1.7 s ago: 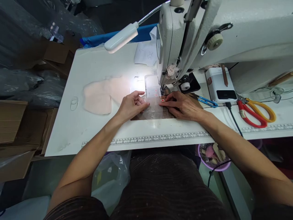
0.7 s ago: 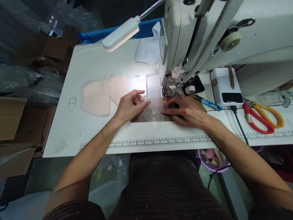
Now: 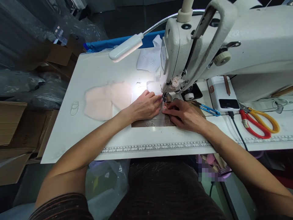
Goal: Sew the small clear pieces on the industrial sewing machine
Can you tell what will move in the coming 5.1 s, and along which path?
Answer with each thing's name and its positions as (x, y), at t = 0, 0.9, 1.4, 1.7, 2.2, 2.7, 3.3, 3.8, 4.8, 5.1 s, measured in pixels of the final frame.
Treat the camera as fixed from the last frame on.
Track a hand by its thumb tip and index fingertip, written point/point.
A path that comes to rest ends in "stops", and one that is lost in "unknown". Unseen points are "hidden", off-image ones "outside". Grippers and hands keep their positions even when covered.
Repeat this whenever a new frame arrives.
sheer clear fabric piece: (157, 114) (157, 115) (158, 115) (159, 115) (159, 113) (158, 105) (159, 110) (161, 112) (161, 112) (159, 110)
left hand: (160, 109)/(161, 105) (159, 111)/(164, 102) (162, 111)/(163, 102) (162, 113)/(162, 114) (161, 112)/(162, 107) (159, 106)/(160, 100) (160, 114)/(160, 114) (161, 112)/(162, 112) (160, 114)/(161, 116) (160, 118)/(160, 117)
right hand: (170, 116)/(162, 114) (170, 115)/(160, 111) (170, 115)/(161, 112) (170, 115)/(161, 111) (170, 114)/(162, 110) (173, 111)/(165, 107) (176, 105)/(172, 107) (173, 107)/(166, 103) (171, 111)/(164, 105) (171, 112)/(162, 106)

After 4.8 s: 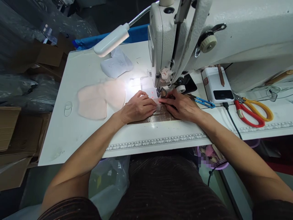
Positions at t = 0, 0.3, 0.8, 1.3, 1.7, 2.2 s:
sheer clear fabric piece: (156, 108) (154, 106) (154, 100) (153, 96) (150, 91) (149, 89)
left hand: (154, 110)/(156, 112) (155, 114)/(156, 113) (154, 112)/(157, 108) (155, 110)/(157, 103) (155, 109)/(156, 100) (156, 109)/(157, 98)
right hand: (166, 106)/(159, 101) (166, 107)/(157, 102) (164, 105)/(159, 99) (164, 106)/(159, 101) (169, 103)/(162, 97) (170, 94)/(168, 98)

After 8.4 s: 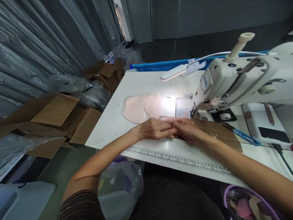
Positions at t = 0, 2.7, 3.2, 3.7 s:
large clear plastic bag: (120, 188) outside outside outside
right hand: (165, 121)/(165, 126) (123, 201)/(127, 200) (116, 213)/(113, 210) (108, 198)/(113, 196)

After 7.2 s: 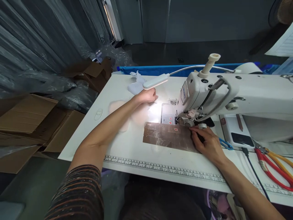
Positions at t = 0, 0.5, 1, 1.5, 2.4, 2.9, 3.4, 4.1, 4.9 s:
sheer clear fabric piece: (153, 103) (154, 105) (175, 134) (170, 136) (166, 134) (167, 134) (169, 136) stops
left hand: (157, 98)/(155, 98) (159, 99)/(158, 94) (164, 129)/(165, 126) (164, 124)/(164, 127) (164, 133)/(160, 112) (169, 149)/(169, 148) (164, 135)/(166, 133) (167, 147)/(168, 146) (170, 147)/(171, 147)
right hand: (194, 133)/(189, 131) (194, 135)/(187, 131) (194, 133)/(201, 137) (177, 129)/(182, 136) (179, 134)/(172, 129) (181, 134)/(174, 129) (182, 146)/(172, 145) (181, 137)/(173, 131) (183, 137)/(174, 133)

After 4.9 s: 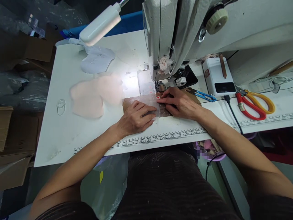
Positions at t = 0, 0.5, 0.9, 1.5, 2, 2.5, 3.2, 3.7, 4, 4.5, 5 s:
left hand: (153, 119)/(155, 118) (154, 120)/(156, 119) (155, 122)/(155, 117) (148, 79)/(149, 82) (151, 103)/(155, 100) (150, 99)/(155, 92) (152, 101)/(155, 91) (154, 102)/(155, 93) (154, 104)/(157, 101) (154, 101)/(156, 96) (151, 108)/(152, 107)
right hand: (166, 105)/(155, 103) (167, 106)/(156, 106) (166, 109)/(156, 111) (164, 107)/(156, 108) (164, 107)/(156, 108) (164, 105)/(154, 102) (164, 105)/(154, 102) (164, 105)/(155, 103) (165, 105)/(154, 102) (164, 104)/(155, 98) (169, 98)/(161, 94)

